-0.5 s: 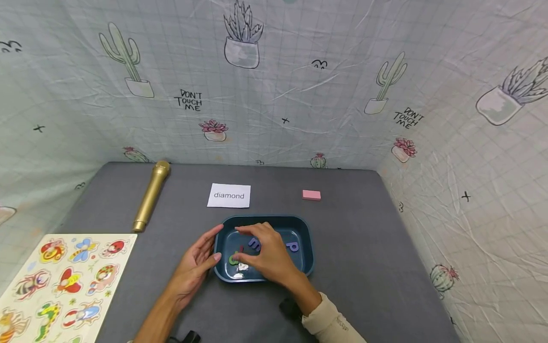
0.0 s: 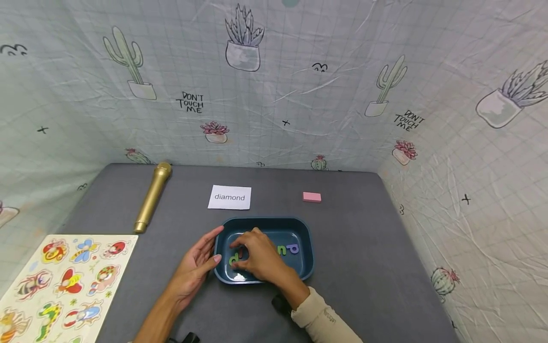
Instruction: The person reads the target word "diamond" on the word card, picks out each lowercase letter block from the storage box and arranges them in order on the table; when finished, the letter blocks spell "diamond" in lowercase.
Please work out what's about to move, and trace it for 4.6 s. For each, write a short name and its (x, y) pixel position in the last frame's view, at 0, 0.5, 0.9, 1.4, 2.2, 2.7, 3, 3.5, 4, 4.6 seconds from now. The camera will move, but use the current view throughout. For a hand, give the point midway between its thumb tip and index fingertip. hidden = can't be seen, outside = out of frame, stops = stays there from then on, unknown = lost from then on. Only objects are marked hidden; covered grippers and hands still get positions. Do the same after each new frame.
green letter d block: (234, 260) (234, 260) (233, 258) (241, 250) (273, 234) (295, 229) (310, 226) (322, 230) (322, 240) (322, 240)
right hand: (228, 258) (229, 261) (229, 260) (237, 253) (269, 236) (293, 231) (308, 227) (321, 233) (321, 241) (321, 238)

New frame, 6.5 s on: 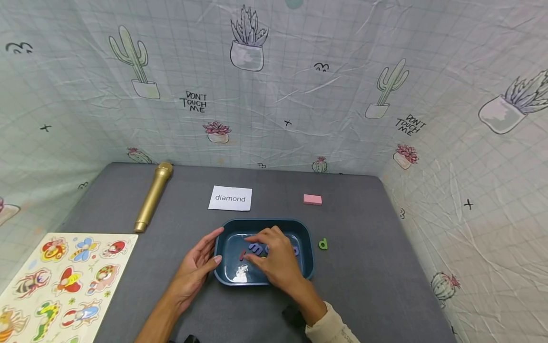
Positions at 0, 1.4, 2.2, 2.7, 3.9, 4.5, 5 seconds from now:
red letter i block: (242, 255) (241, 257) (240, 257) (245, 253) (311, 236) (330, 240) (333, 244)
right hand: (242, 250) (235, 260) (235, 258) (240, 255) (309, 239) (328, 241) (330, 246)

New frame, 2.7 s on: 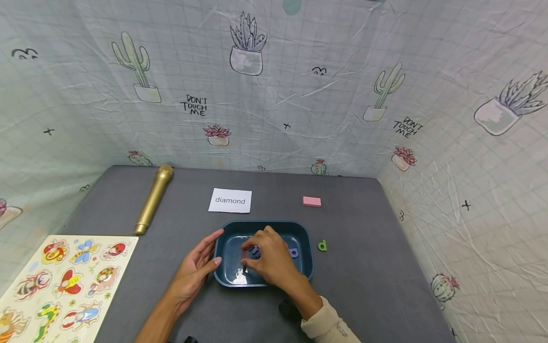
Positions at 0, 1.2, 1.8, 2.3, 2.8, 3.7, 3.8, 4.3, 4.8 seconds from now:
red letter i block: (244, 254) (310, 237) (329, 241) (332, 246) stops
right hand: (239, 256) (308, 240) (327, 242) (329, 247) (330, 247) (296, 238) (288, 239) (263, 253) (259, 264)

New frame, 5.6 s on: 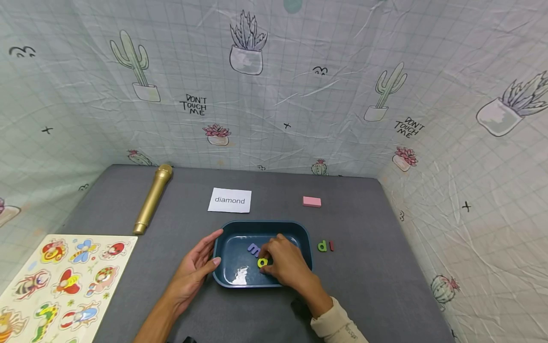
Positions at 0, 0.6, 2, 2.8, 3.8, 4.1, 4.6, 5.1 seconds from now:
yellow letter a block: (262, 263) (273, 252) (333, 240) (344, 243) stops
right hand: (257, 265) (269, 255) (331, 242) (342, 246) (336, 239) (323, 232) (290, 235) (262, 242)

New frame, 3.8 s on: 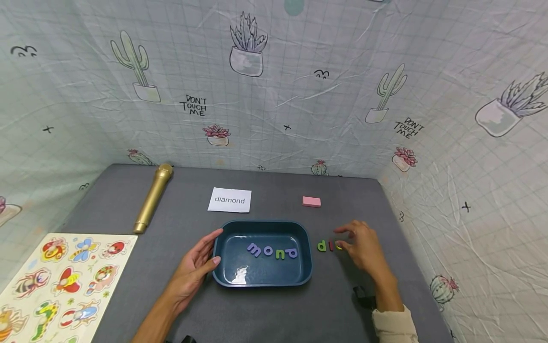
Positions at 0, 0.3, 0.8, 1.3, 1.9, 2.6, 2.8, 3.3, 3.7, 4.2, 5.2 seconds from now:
purple letter m block: (253, 250) (253, 250) (253, 250) (253, 250) (253, 250) (253, 251) (254, 252) (256, 250) (267, 245) (290, 239) (338, 240)
right hand: (335, 239) (322, 232) (289, 235) (261, 242) (249, 247) (249, 253) (249, 254) (251, 251) (262, 247) (285, 241) (335, 241)

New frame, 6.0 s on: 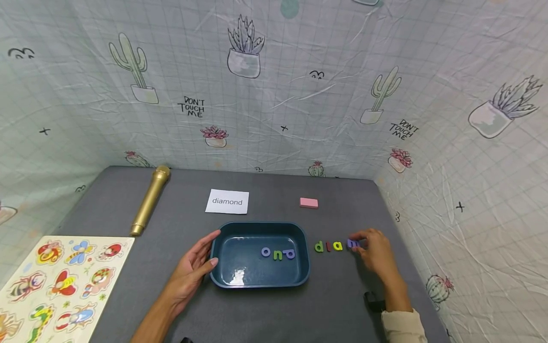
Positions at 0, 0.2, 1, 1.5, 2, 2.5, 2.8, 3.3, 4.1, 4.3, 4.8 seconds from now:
purple letter o block: (265, 252) (265, 252) (265, 252) (265, 252) (265, 252) (265, 252) (265, 252) (266, 252) (269, 245) (274, 242) (293, 237)
right hand: (351, 245) (350, 247) (342, 237) (314, 240) (282, 248) (263, 250) (259, 252) (260, 254) (264, 249) (269, 246) (289, 240)

